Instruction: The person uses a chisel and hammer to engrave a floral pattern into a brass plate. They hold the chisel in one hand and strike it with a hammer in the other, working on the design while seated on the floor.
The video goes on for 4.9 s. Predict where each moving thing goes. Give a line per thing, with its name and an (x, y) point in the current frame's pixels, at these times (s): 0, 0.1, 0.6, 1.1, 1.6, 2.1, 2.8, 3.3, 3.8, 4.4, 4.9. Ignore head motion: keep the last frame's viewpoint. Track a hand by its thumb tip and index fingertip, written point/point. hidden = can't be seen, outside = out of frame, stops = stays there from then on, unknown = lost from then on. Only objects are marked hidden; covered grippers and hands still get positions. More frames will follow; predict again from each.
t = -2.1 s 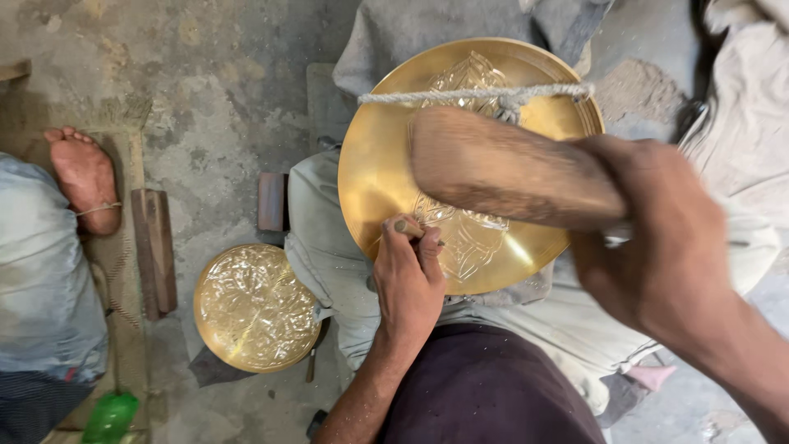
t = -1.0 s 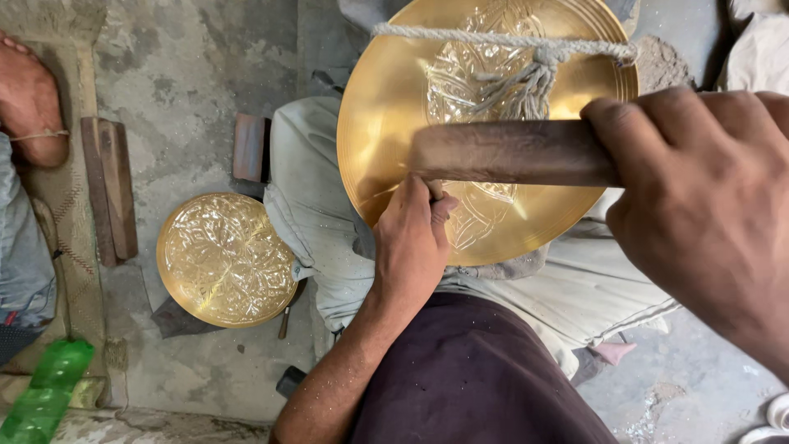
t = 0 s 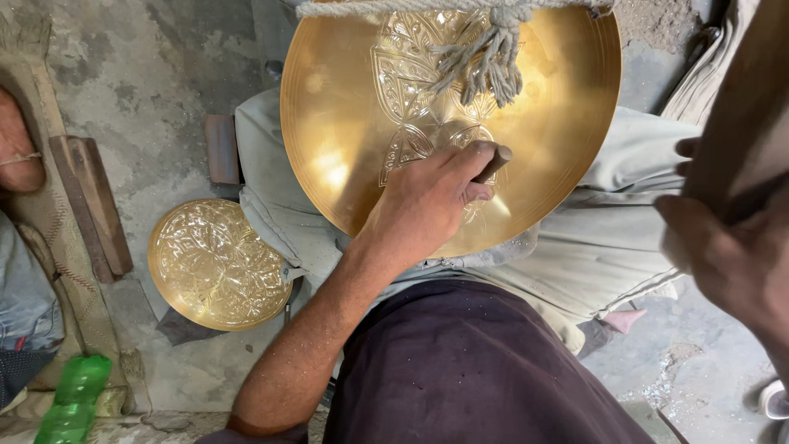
wooden mallet stick: (737, 154) (630, 163) (603, 109) (518, 155) (519, 127) (642, 124) (595, 265) (691, 268) (661, 214) (705, 213) (615, 159)
small metal chisel: (489, 166) (490, 171) (448, 177) (421, 208) (422, 193) (469, 177) (527, 222) (524, 188) (489, 155) (504, 177) (484, 171)
left hand: (493, 190)/(494, 157) (492, 191)/(493, 161) (467, 193)/(446, 178) (451, 202)/(430, 202) (451, 198)/(431, 196) (485, 194)/(467, 178) (490, 221)/(518, 217) (496, 201)/(524, 179) (505, 170)/(504, 139) (487, 198)/(503, 163) (482, 189)/(484, 163)
right hand: (654, 203)/(643, 191) (692, 180)/(670, 144) (679, 155)/(619, 102) (628, 159)/(580, 100) (606, 156)/(588, 67) (693, 174)/(689, 109) (609, 299)/(627, 260) (627, 284)/(689, 253) (668, 242)/(687, 202) (658, 229)/(681, 199) (679, 190)/(655, 136)

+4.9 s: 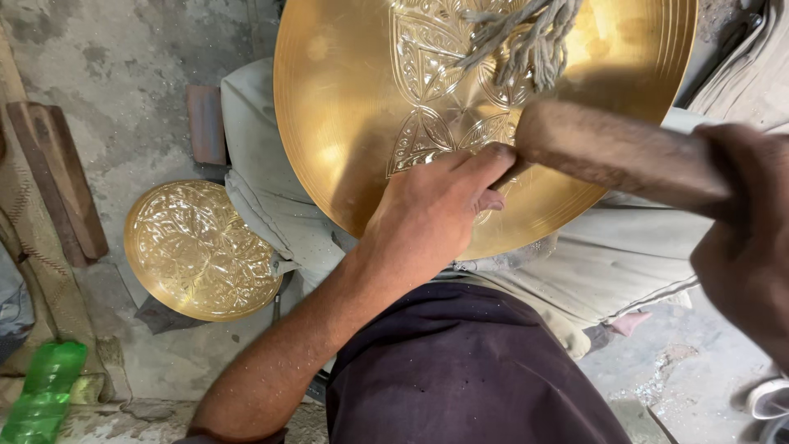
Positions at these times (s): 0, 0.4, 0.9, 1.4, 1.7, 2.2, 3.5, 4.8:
wooden mallet stick: (660, 164) (607, 150) (538, 175) (595, 125) (628, 89) (713, 162) (649, 207) (723, 129)
small metal chisel: (509, 171) (457, 183) (443, 187) (431, 190) (452, 177) (521, 177) (513, 178) (440, 180)
left hand: (504, 192)/(510, 162) (472, 194)/(455, 175) (455, 205)/(435, 193) (461, 197)/(435, 183) (479, 193)/(455, 174) (500, 200)/(514, 174) (517, 195)/(520, 164) (467, 196)/(438, 183)
right hand: (732, 204)/(713, 140) (720, 159)/(676, 100) (659, 179)/(610, 105) (724, 158)/(686, 39) (734, 143)/(698, 55) (746, 208)/(754, 146) (689, 253)/(722, 208) (687, 191)/(757, 113)

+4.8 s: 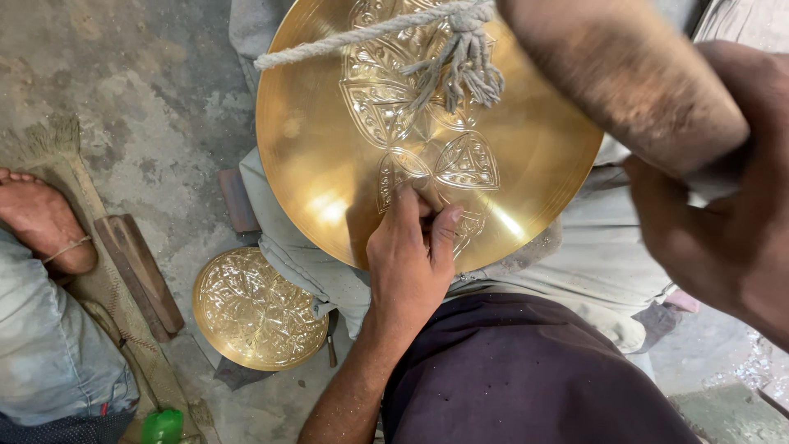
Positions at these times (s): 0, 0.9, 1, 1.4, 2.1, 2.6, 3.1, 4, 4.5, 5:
wooden mallet stick: (653, 92) (637, 196) (677, 181) (662, 195) (630, 229) (596, 220) (709, 178) (471, 125) (586, 151) (593, 255)
small metal chisel: (430, 199) (493, 195) (498, 194) (496, 199) (500, 209) (477, 205) (358, 215) (387, 206) (441, 190) (500, 220)
left hand: (458, 207)/(430, 201) (490, 213)/(497, 189) (487, 219)/(504, 187) (477, 217)/(500, 184) (477, 230)/(506, 193) (474, 228)/(469, 206) (386, 217)/(365, 218) (409, 208)/(391, 214) (434, 213)/(434, 181) (461, 222)/(479, 208)
right hand: (647, 155)/(672, 72) (690, 221)/(667, 158) (669, 237)/(704, 176) (658, 253)/(693, 191) (652, 272)/(668, 208) (670, 254)/(642, 205) (670, 256)/(667, 253) (574, 124)/(488, 79) (652, 182)/(611, 135) (610, 290)/(638, 261)

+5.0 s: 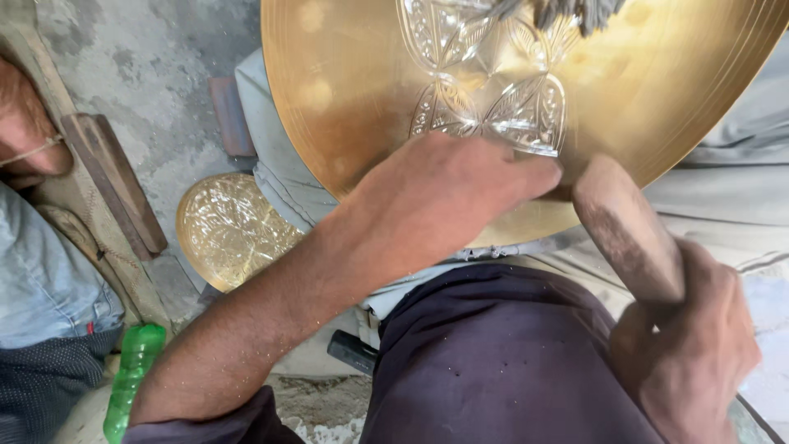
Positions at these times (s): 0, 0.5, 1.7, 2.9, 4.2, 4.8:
wooden mallet stick: (641, 247) (742, 230) (614, 102) (594, 92) outside (758, 220)
small metal chisel: (555, 194) (510, 151) (416, 157) (434, 163) (533, 167) (516, 152)
left hand: (504, 188)/(531, 174) (487, 173)/(516, 121) (441, 161)/(409, 154) (459, 163)/(427, 162) (480, 178)/(536, 147) (502, 181)/(521, 129)
right hand: (650, 288)/(697, 262) (683, 277)/(744, 251) (788, 134)/(702, 25) (781, 88)/outside (707, 252)/(740, 195) (696, 267)/(771, 234)

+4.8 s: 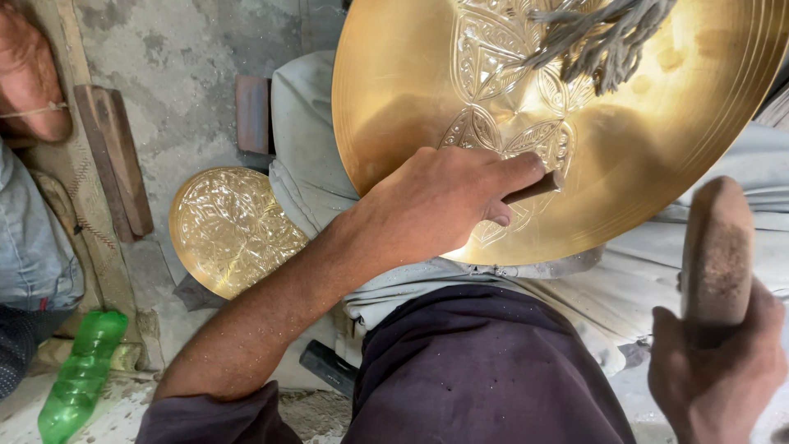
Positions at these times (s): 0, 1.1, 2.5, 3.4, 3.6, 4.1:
wooden mallet stick: (718, 277) (602, 147) (661, 160) (576, 124) (570, 127) (562, 145)
small metal chisel: (530, 189) (445, 190) (492, 178) (446, 193) (442, 195) (451, 206)
left hand: (513, 212)/(538, 170) (469, 194)/(440, 191) (486, 200)/(490, 161) (474, 203)/(442, 205) (471, 202)/(439, 211) (478, 206)/(444, 214)
right hand: (665, 313)/(727, 291) (717, 158)/(675, 83) (744, 182)/(741, 106) (707, 133)/(658, 24) (700, 139)/(644, 44) (704, 152)/(614, 54)

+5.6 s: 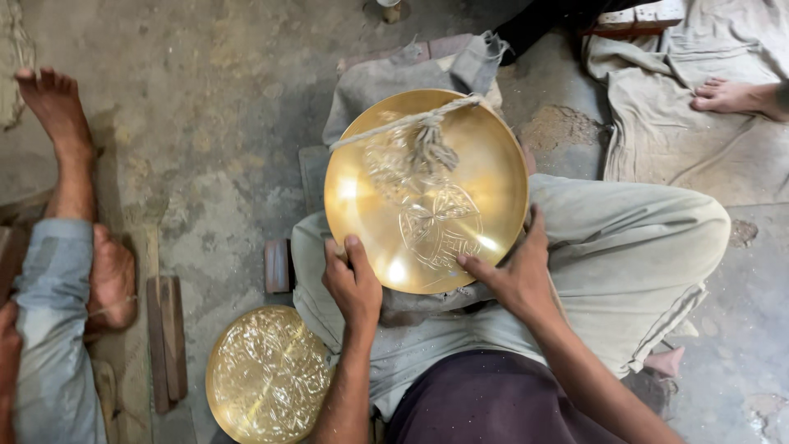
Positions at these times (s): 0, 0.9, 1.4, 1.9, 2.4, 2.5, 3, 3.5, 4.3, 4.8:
wooden mallet stick: (540, 253) (586, 242) (610, 236) (531, 193) (533, 191) (538, 181) (532, 183) (529, 177) (512, 157) (524, 194)
small metal chisel: hidden (373, 221) (447, 184) (451, 191) (448, 193) (445, 196) (440, 201) (437, 205) (424, 209) (402, 218)
left hand: (353, 236)/(356, 249) (399, 226)/(386, 218) (455, 202)/(450, 173) (449, 204)/(449, 183) (445, 210)/(444, 186) (443, 211)/(444, 190) (444, 217)/(437, 192) (442, 220)/(436, 195) (434, 223)/(424, 210) (418, 224)/(406, 217)
right hand: (465, 255)/(538, 201) (534, 316)/(540, 290) (586, 279)/(614, 252) (562, 203)/(559, 174) (559, 208)/(555, 174) (558, 206)/(556, 170) (556, 198)/(545, 169) (548, 195)/(544, 163) (538, 187)/(532, 145) (551, 194)/(533, 171)

